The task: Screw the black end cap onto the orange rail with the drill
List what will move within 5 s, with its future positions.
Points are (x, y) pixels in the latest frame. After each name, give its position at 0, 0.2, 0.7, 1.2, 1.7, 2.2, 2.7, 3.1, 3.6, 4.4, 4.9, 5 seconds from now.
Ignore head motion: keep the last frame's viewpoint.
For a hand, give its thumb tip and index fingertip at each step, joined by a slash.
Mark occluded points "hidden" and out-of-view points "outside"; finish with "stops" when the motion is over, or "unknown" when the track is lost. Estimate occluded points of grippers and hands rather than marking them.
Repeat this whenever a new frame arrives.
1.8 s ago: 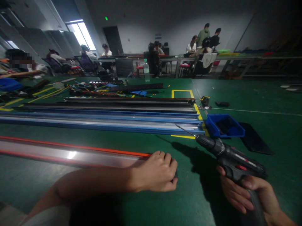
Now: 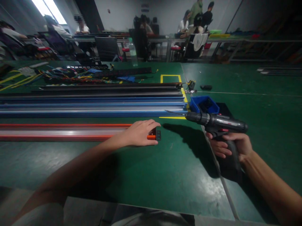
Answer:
black cordless drill: (220, 126) (217, 123) (204, 130) (206, 133) (203, 136) (205, 137) (207, 136) (207, 136) (208, 135) (202, 137) stops
orange rail with black end cap: (72, 132) (71, 132) (64, 133) (60, 133) (59, 133) (58, 134) (60, 134) (61, 134) (63, 134) (65, 133) stops
left hand: (157, 142)/(159, 126) (156, 140)/(158, 130) (149, 138)/(151, 128) (148, 141)/(151, 123) (148, 138)/(149, 126) (152, 139)/(154, 122) (151, 133)/(152, 131) (153, 133)/(153, 130) (146, 122)/(151, 122) (150, 127)/(152, 125) stops
right hand: (222, 137)/(210, 136) (218, 135)/(207, 134) (205, 138)/(197, 139) (209, 141)/(201, 145) (205, 146)/(198, 151) (207, 147)/(199, 151) (209, 147)/(201, 152) (209, 146)/(201, 152) (210, 145)/(201, 150) (204, 149)/(197, 153) stops

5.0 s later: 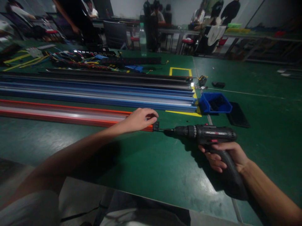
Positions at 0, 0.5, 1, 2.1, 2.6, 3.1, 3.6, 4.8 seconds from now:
left hand: (157, 119)/(158, 118) (157, 119)/(158, 118) (154, 131)/(159, 119) (154, 131)/(154, 123) (154, 131)/(154, 123) (154, 131)/(154, 123) (154, 131)/(155, 123) (153, 131)/(157, 128)

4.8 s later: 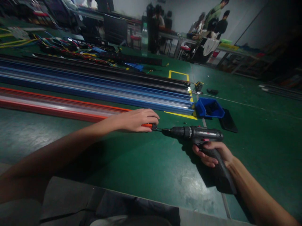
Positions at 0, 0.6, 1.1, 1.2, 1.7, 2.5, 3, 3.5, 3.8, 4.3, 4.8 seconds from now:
orange rail with black end cap: (72, 109) (73, 109) (76, 110) (77, 110) (79, 110) stops
left hand: (151, 131)/(155, 127) (151, 131)/(153, 130) (151, 131)/(152, 130) (152, 131)/(152, 130) (152, 130)/(157, 120) (152, 130)/(157, 119) (152, 129)/(156, 120) (152, 130)/(157, 120) (152, 130)/(157, 120) (152, 130)/(157, 120) (150, 132)/(157, 124)

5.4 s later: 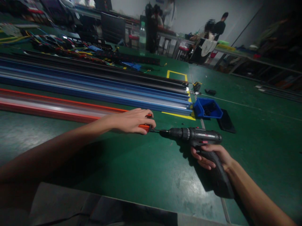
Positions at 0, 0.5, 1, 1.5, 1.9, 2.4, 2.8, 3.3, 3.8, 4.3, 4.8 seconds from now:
left hand: (147, 133)/(151, 130) (147, 133)/(148, 131) (147, 132)/(149, 130) (148, 131)/(155, 119) (147, 130)/(154, 121) (148, 131)/(154, 122) (147, 130)/(155, 120) (147, 130)/(151, 124) stops

